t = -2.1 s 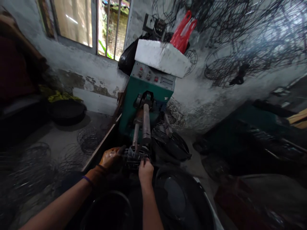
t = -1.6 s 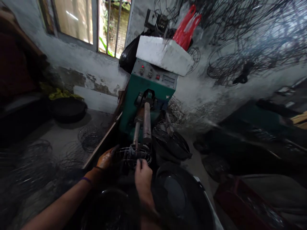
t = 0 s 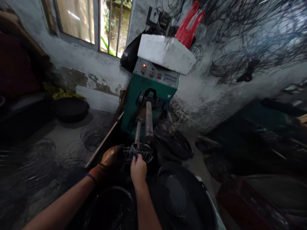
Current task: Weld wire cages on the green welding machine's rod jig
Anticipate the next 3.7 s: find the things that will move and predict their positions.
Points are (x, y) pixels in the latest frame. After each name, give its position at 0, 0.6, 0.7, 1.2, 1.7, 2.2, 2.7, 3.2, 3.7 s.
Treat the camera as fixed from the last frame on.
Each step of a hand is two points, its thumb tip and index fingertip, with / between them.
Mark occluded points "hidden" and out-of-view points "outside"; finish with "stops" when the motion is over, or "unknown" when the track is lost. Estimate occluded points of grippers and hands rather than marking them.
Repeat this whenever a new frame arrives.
left hand: (121, 155)/(123, 147) (129, 157)/(130, 144) (129, 158)/(130, 144) (134, 159)/(135, 146) (120, 156)/(123, 145) (128, 159)/(130, 144) (133, 157)/(134, 146) (120, 158)/(120, 148) unknown
right hand: (135, 158)/(134, 158) (145, 156)/(143, 156) (145, 156)/(143, 156) (149, 157)/(147, 158) (136, 157)/(133, 158) (144, 157)/(142, 157) (148, 158)/(145, 158) (135, 157)/(133, 158) (144, 157)/(142, 157)

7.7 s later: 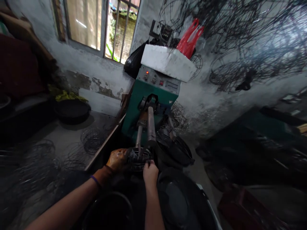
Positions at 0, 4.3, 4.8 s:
right hand: (148, 162)/(145, 162) (150, 174)/(149, 177) (150, 175)/(148, 178)

